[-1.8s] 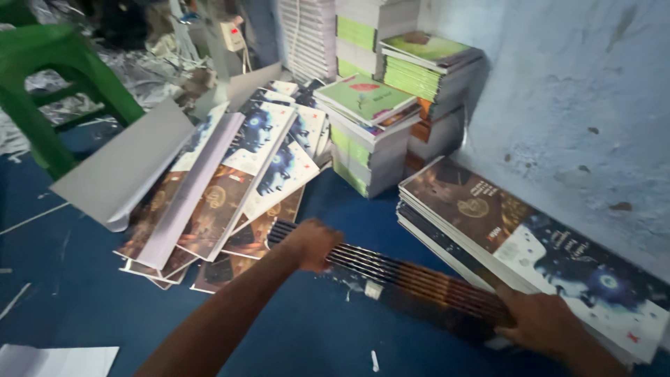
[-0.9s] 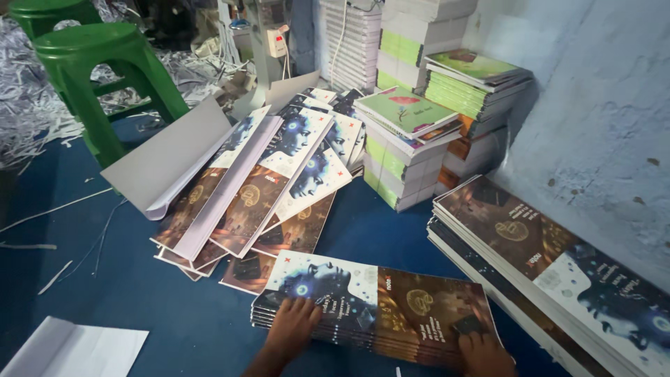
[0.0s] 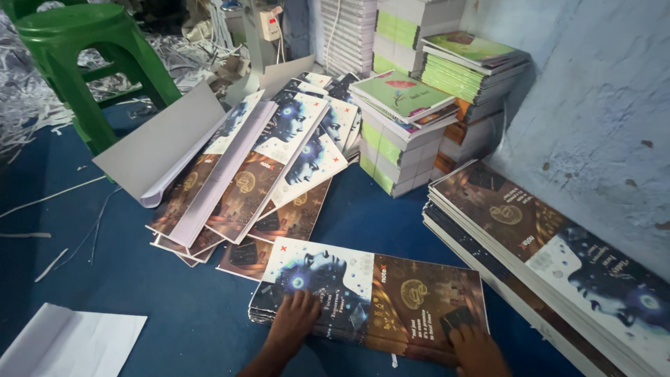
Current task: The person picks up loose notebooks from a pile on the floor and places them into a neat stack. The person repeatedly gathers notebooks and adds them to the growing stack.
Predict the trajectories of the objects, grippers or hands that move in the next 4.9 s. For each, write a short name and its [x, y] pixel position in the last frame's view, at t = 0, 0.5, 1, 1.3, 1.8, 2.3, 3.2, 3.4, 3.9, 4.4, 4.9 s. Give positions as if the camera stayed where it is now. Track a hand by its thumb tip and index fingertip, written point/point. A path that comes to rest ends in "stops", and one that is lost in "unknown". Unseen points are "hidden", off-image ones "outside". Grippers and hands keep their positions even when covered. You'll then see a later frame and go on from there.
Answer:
bundle of blue-and-brown notebooks: [372, 302] [374, 303] [374, 303] [374, 306] [373, 307] [372, 311] [493, 236] [558, 242] [562, 252] [552, 251] [561, 245]
left hand: [308, 318]/[315, 297] [294, 276]/[271, 264] [281, 290]/[269, 299] [282, 294]/[271, 302] [275, 292]/[278, 297] [277, 287]/[280, 295] [373, 173]/[373, 179] [439, 160]/[436, 164] [458, 179]/[456, 175] [463, 179]/[452, 158] [498, 242]/[509, 233]
right hand: [461, 372]/[455, 339] [474, 318]/[498, 326] [465, 325]/[479, 343] [466, 331]/[479, 350] [478, 325]/[480, 311] [475, 312]/[482, 313] [656, 302]/[667, 334] outside outside unknown

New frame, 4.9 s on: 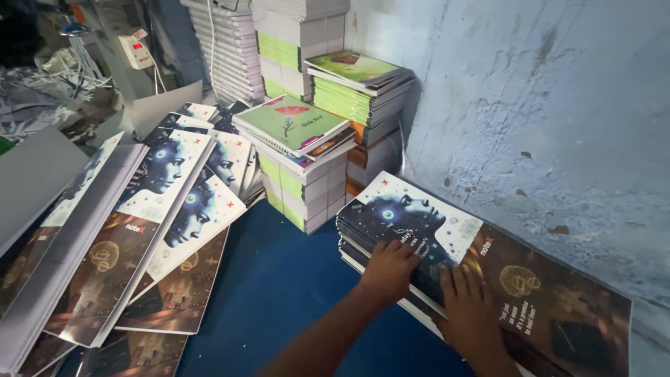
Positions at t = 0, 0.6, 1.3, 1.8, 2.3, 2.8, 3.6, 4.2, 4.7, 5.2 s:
bundle of blue-and-brown notebooks: [466, 267] [466, 263] [463, 263] [461, 258] [458, 270] [459, 269] [463, 263] [429, 230] stops
blue-and-brown notebook: [131, 225] [131, 225] [131, 225] [131, 225] [131, 225] [131, 225] [131, 225] [131, 225] [132, 224] [158, 246]
left hand: [408, 275]/[417, 261] [404, 277]/[414, 258] [403, 288]/[412, 257] [420, 277]/[418, 260] [412, 304]/[412, 273] [413, 310]/[412, 263] [405, 307]/[416, 260] [268, 271]/[284, 247] [155, 308]/[118, 275] [216, 345]/[194, 301]
right hand: [433, 318]/[443, 265] [439, 313]/[439, 266] [442, 312]/[440, 270] [443, 306]/[434, 266] [441, 293]/[442, 278] [441, 325]/[446, 277] [445, 309]/[455, 278] [363, 274]/[367, 250] [256, 292]/[251, 269] [255, 305]/[259, 277]

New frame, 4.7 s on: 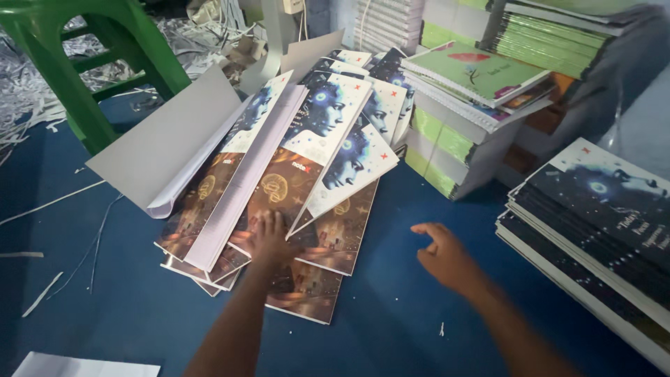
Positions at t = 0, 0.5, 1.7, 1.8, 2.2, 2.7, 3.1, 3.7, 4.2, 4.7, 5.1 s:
blue-and-brown notebook: [296, 162] [325, 188] [398, 238] [404, 245] [435, 259] [487, 271] [487, 261] [470, 253] [479, 262] [478, 252] [474, 253]
blue-and-brown notebook: [340, 178] [340, 178] [340, 178] [340, 178] [340, 178] [340, 178] [307, 196] [315, 217] [365, 253] [370, 253] [374, 256]
left hand: [305, 247]/[274, 210] [364, 296]/[343, 249] [394, 307]/[374, 261] [406, 311]/[385, 263] [473, 328]/[456, 293] [407, 290]/[401, 277] [299, 248]/[275, 214] [344, 292]/[314, 248] [401, 346]/[386, 297] [342, 300]/[303, 277] [351, 291]/[347, 274]
right hand: [421, 253]/[415, 228] [413, 266]/[416, 238] [389, 266]/[410, 243] [386, 264]/[412, 241] [425, 256]/[448, 242] [507, 279]/[514, 271] [498, 284]/[514, 273] [487, 284]/[503, 273] [487, 284]/[504, 272] [487, 286]/[503, 278] [485, 285]/[498, 274]

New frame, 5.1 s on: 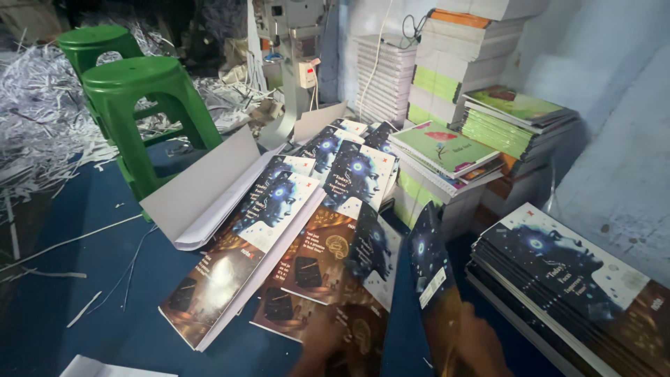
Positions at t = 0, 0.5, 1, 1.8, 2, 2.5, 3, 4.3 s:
blue-and-brown notebook: [440, 293] [437, 286] [437, 284] [438, 280] [438, 275] [437, 273] [436, 276] [439, 283]
blue-and-brown notebook: [361, 293] [410, 293] [419, 284] [419, 283] [419, 277] [419, 276] [418, 279] [428, 282]
blue-and-brown notebook: [333, 222] [333, 222] [333, 222] [335, 221] [338, 218] [348, 230] [357, 262] [414, 280]
left hand: [341, 323]/[338, 309] [413, 333]/[406, 312] [436, 335]/[421, 313] [320, 279]/[304, 266] [315, 267]/[287, 255] [330, 297]/[308, 271] [352, 337]/[334, 314] [430, 350]/[418, 333]
right hand: [452, 323]/[463, 314] [443, 316]/[455, 312] [436, 299]/[445, 307] [435, 317]/[451, 311] [437, 317]/[452, 311] [437, 320]/[454, 311] [433, 312]/[450, 309] [415, 304]/[445, 310]

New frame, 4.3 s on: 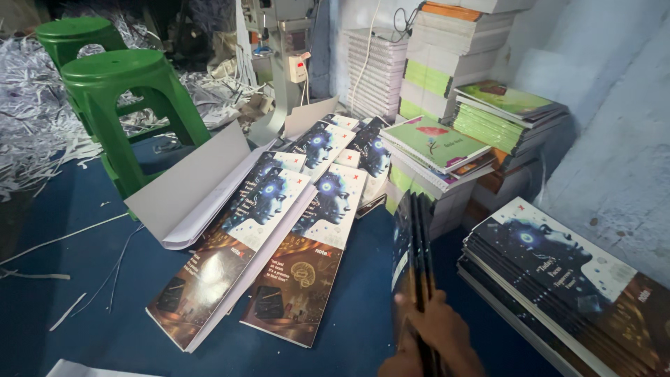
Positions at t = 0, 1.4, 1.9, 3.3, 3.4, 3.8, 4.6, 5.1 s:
blue-and-brown notebook: [418, 278] [427, 269] [425, 267] [425, 269] [425, 269] [416, 266] [423, 288] [426, 288]
blue-and-brown notebook: [403, 278] [408, 271] [407, 272] [408, 273] [409, 274] [406, 267] [413, 288] [416, 288]
blue-and-brown notebook: [230, 248] [260, 253] [283, 262] [356, 274] [365, 273] [390, 269] [399, 288] [401, 288]
left hand: [421, 344]/[409, 327] [326, 273]/[295, 257] [340, 291]/[323, 275] [344, 295]/[336, 270] [359, 295]/[347, 271] [396, 315]/[373, 276] [418, 312]/[389, 276] [418, 302]/[394, 269]
right hand: [406, 300]/[436, 304] [430, 316]/[452, 301] [426, 316]/[448, 301] [421, 310]/[444, 303] [420, 309]/[443, 303] [414, 306]/[433, 293] [419, 309]/[439, 298] [419, 298]/[438, 302]

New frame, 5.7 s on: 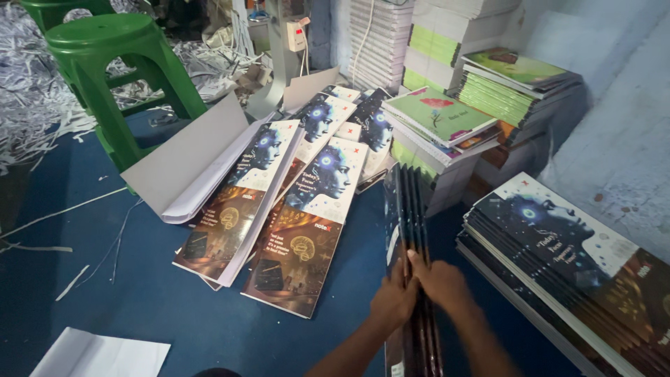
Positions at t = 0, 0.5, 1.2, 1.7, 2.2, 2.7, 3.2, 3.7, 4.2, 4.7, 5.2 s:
blue-and-brown notebook: [427, 257] [430, 249] [427, 245] [432, 244] [430, 243] [429, 248] [428, 247] [425, 248] [420, 249] [426, 250] [435, 247]
blue-and-brown notebook: [419, 257] [422, 249] [420, 245] [425, 245] [423, 243] [422, 248] [420, 247] [416, 249] [412, 249] [419, 250] [428, 247]
blue-and-brown notebook: [409, 257] [414, 250] [414, 245] [419, 245] [416, 243] [415, 248] [413, 247] [408, 249] [404, 249] [412, 250] [422, 248]
blue-and-brown notebook: [397, 262] [400, 255] [400, 251] [403, 250] [402, 250] [402, 254] [402, 249] [400, 249] [396, 249] [405, 250] [415, 248]
blue-and-brown notebook: [309, 223] [309, 223] [309, 220] [313, 222] [333, 245] [356, 257] [383, 251] [386, 253] [383, 254] [389, 254] [394, 248]
left hand: [418, 277]/[395, 259] [419, 285]/[404, 270] [280, 263]/[256, 252] [286, 269]/[261, 251] [317, 296]/[296, 278] [342, 308]/[334, 271] [385, 321]/[376, 280] [417, 305]/[392, 279] [409, 309]/[392, 294] [418, 309]/[406, 296] [326, 270]/[302, 242]
right hand: [412, 253]/[424, 281] [403, 254]/[432, 257] [411, 254]/[430, 259] [412, 252]/[436, 257] [412, 252]/[436, 257] [410, 254]/[435, 256] [410, 253]/[434, 258] [392, 248]/[431, 260] [394, 242]/[428, 259] [404, 261]/[434, 259] [411, 261]/[442, 261]

